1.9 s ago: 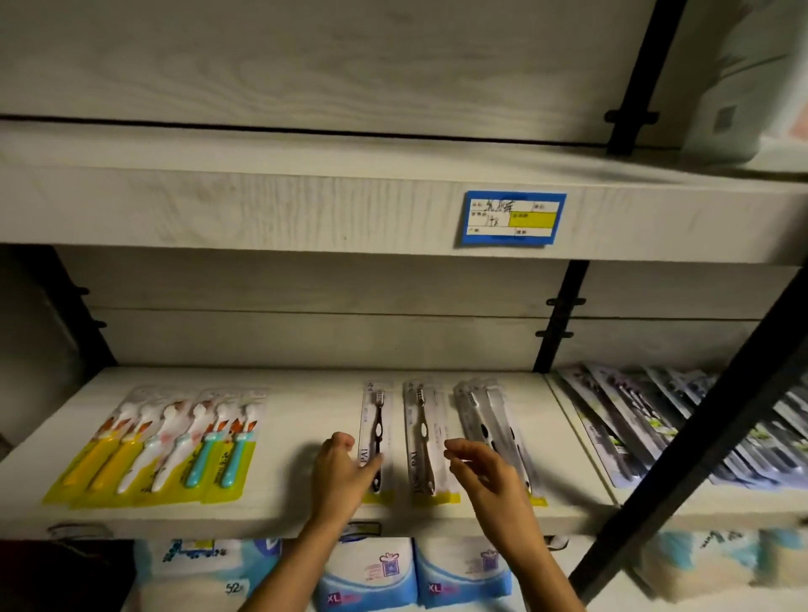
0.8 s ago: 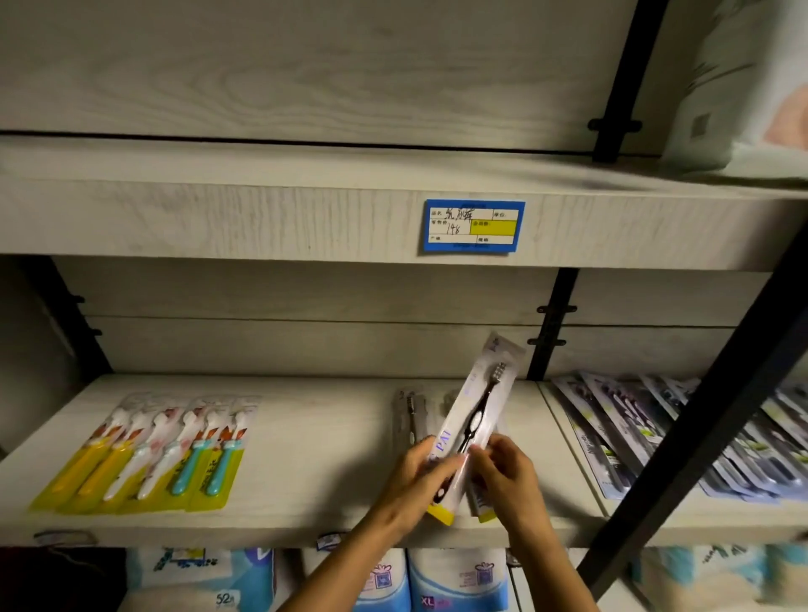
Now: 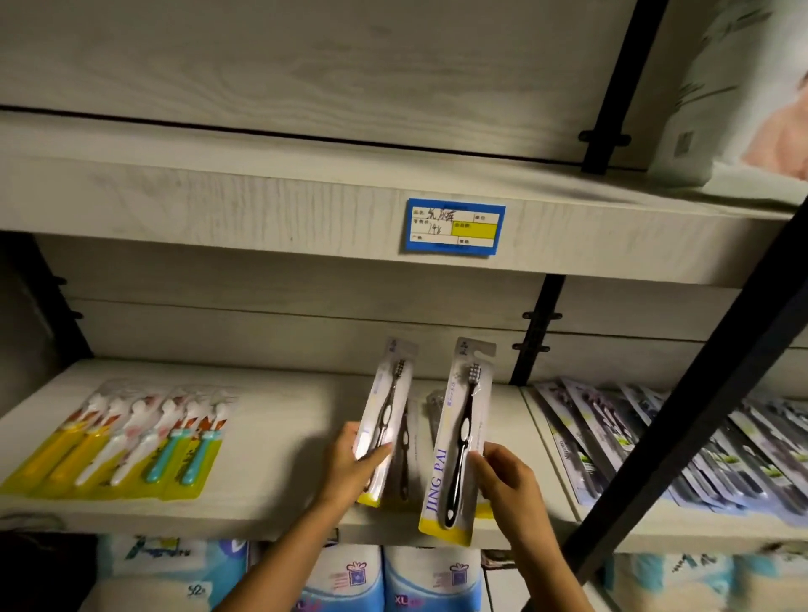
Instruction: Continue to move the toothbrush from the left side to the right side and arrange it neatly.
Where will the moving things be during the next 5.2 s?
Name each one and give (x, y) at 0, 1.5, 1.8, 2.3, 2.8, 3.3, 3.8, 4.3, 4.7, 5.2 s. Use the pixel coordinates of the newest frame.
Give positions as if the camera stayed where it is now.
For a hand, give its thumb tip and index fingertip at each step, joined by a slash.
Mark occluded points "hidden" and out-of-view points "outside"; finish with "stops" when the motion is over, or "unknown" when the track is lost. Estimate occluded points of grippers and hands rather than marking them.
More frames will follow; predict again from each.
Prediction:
black toothbrush in Jing Pai pack: (462, 439) (368, 434) (377, 443) stops
brown toothbrush in Jing Pai pack: (385, 420) (257, 425) (300, 415) (338, 435) (344, 436) (353, 437) stops
brown toothbrush in Jing Pai pack: (405, 452) (405, 452) (405, 452) (405, 452) (405, 452) (405, 452) (410, 439) (503, 432) (527, 440) (537, 443)
left hand: (395, 449)/(375, 439) (276, 452)/(263, 448) (298, 454)/(300, 445) (287, 456)/(286, 454) (288, 464)/(291, 462) (398, 462)/(395, 468) (409, 469)/(404, 465) (494, 463)/(493, 446) (476, 460)/(438, 447) (470, 465)/(430, 435)
right hand: (473, 457)/(463, 458) (339, 460)/(352, 433) (292, 478)/(319, 451) (347, 472)/(363, 461) (353, 475)/(366, 449) (436, 460)/(433, 448) (471, 469)/(462, 463) (488, 453)/(481, 452) (522, 447)/(520, 438) (530, 452)/(537, 444)

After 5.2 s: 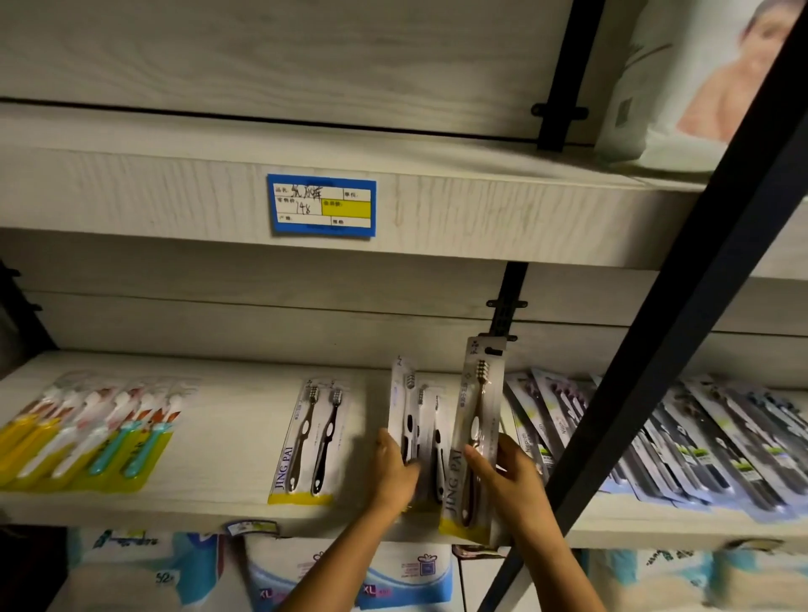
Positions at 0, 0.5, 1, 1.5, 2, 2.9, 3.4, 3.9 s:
brown toothbrush in Jing Pai pack: (475, 437) (381, 424) (271, 421) (275, 430) (292, 430) stops
white toothbrush in Jing Pai pack: (405, 427) (250, 421) (144, 418) (141, 415) (178, 420) (257, 429) (263, 436) (266, 433)
left hand: (418, 458)/(381, 427) (260, 453)/(260, 438) (141, 454)/(150, 424) (138, 444)/(149, 412) (172, 447)/(173, 420) (178, 477)/(165, 454) (182, 486)/(170, 463) (206, 471)/(206, 461)
right hand: (465, 446)/(472, 438) (372, 440)/(379, 423) (258, 436)/(283, 426) (276, 433)/(299, 419) (293, 438)/(307, 435) (248, 433)/(258, 436) (267, 447)/(281, 441) (270, 442)/(291, 440)

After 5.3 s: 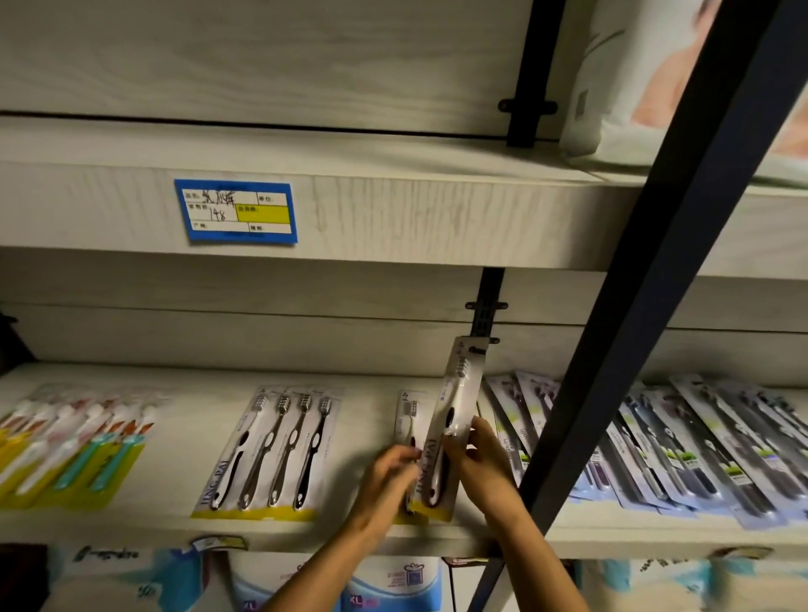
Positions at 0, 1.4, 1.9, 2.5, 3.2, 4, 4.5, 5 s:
white toothbrush in Jing Pai pack: (449, 427) (352, 428) (223, 430) (216, 444) (236, 443) stops
white toothbrush in Jing Pai pack: (410, 442) (226, 437) (83, 436) (60, 407) (90, 418) (130, 417) (207, 441) (213, 442)
left hand: (424, 466)/(427, 453) (233, 463)/(227, 443) (81, 464)/(83, 442) (70, 426)/(42, 410) (95, 438)/(84, 419) (124, 430)/(147, 425) (120, 434)/(121, 418) (114, 442)/(128, 427)
right hand: (442, 434)/(448, 426) (344, 447)/(357, 412) (195, 437)/(231, 411) (207, 448)/(232, 433) (233, 451)/(247, 443) (98, 448)/(121, 426) (177, 468)/(216, 447) (214, 460)/(231, 449)

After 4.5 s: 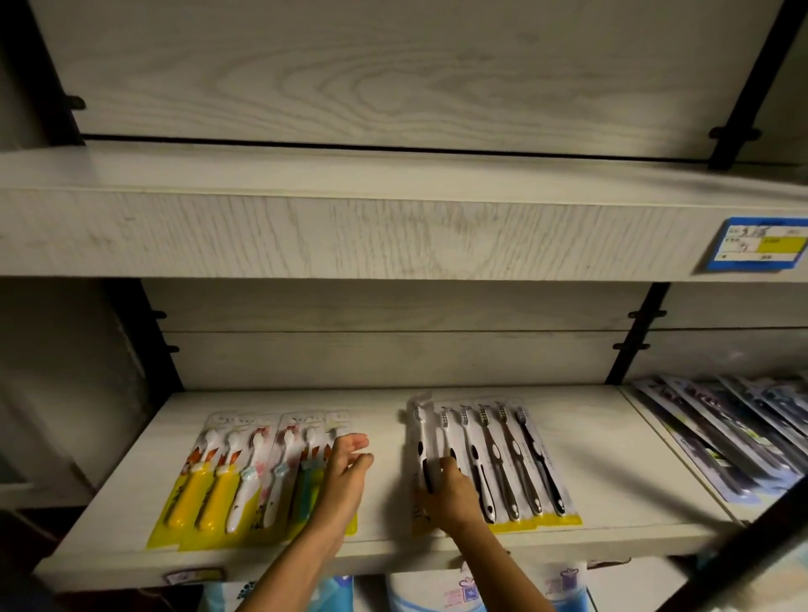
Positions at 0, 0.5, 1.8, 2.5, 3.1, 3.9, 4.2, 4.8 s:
left hand: (368, 458)/(372, 441) (363, 466)/(369, 450) outside outside outside outside outside outside
right hand: (414, 489)/(433, 466) (447, 478)/(447, 466) outside outside outside outside outside outside

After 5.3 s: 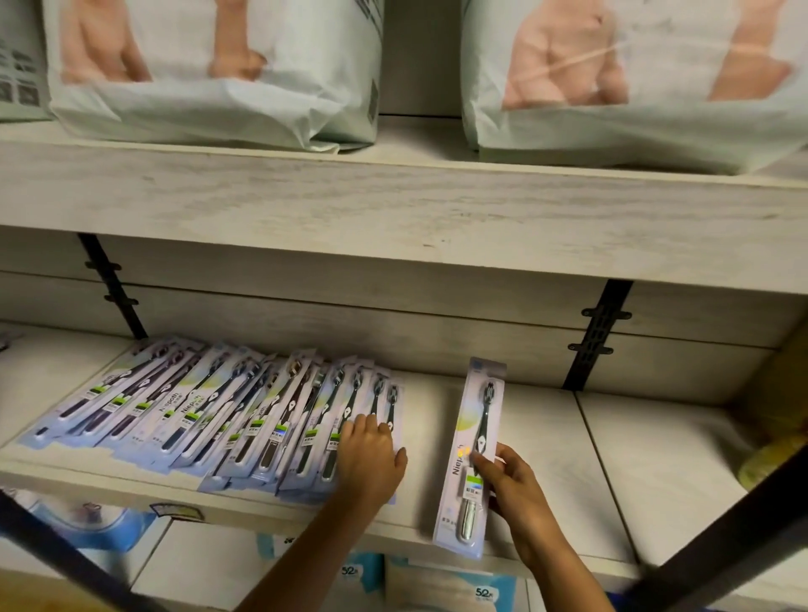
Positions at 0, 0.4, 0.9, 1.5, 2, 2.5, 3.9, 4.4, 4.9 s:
dark green toothbrush in lavender pack: (473, 457) (474, 459) (485, 453) (595, 462) (610, 460) (626, 471) stops
dark green toothbrush in lavender pack: (390, 419) (386, 421) (402, 423) (424, 424) (444, 425) (501, 428) (601, 470) stops
dark green toothbrush in lavender pack: (372, 411) (372, 411) (372, 411) (372, 411) (372, 411) (372, 411) (372, 411) (372, 411) (347, 415)
left hand: (404, 441)/(382, 427) (393, 445)/(366, 430) (407, 438)/(389, 454) unknown
right hand: (471, 456)/(467, 454) (473, 460)/(469, 455) (483, 452)/(480, 446) (600, 455)/(610, 462) (617, 457)/(633, 454) (488, 439)/(506, 429) (507, 454)/(511, 428) (442, 477)/(443, 450) (444, 486)/(445, 455)

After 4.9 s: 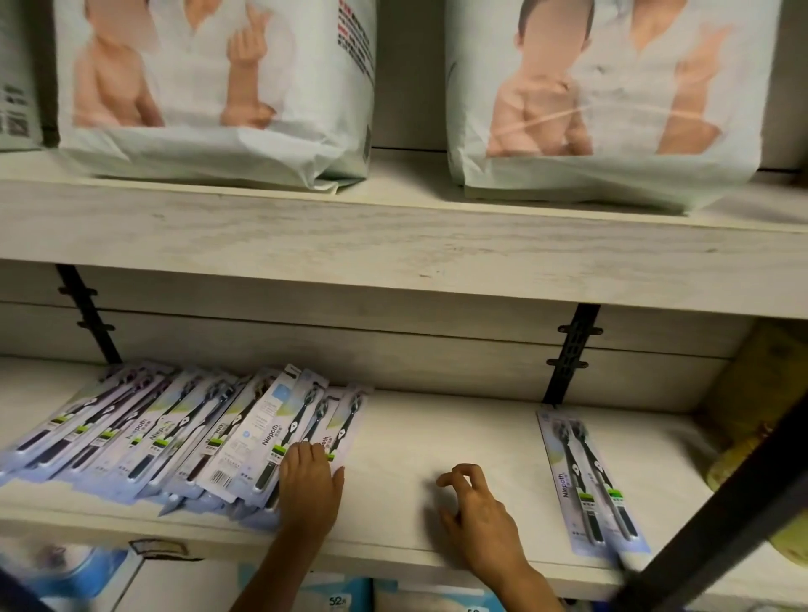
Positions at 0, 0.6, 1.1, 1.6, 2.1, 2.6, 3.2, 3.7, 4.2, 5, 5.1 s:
dark green toothbrush in lavender pack: (340, 437) (440, 444) (451, 469) (442, 469) (456, 467) (552, 475) (558, 474) stops
dark green toothbrush in lavender pack: (312, 429) (312, 429) (312, 429) (310, 442) (382, 437) (412, 448) (419, 457) (467, 455) (539, 483) (535, 466) (535, 466)
left hand: (344, 499)/(319, 484) (440, 492)/(416, 452) (330, 500)/(315, 490) (337, 469)/(315, 462) (376, 460)/(362, 445) (401, 479)/(384, 462) (413, 486)/(394, 465) (481, 499)/(442, 462) (442, 510)/(421, 469) (390, 517)/(389, 495) (366, 510)/(370, 489)
right hand: (435, 504)/(435, 473) (431, 460)/(427, 465) (446, 475)/(449, 468) (439, 476)/(443, 468) (451, 471)/(455, 461) (551, 471)/(554, 478) (565, 493)/(569, 468) (450, 461)/(465, 442) (526, 476)/(536, 475) (512, 481)/(521, 465) (489, 487)/(495, 465)

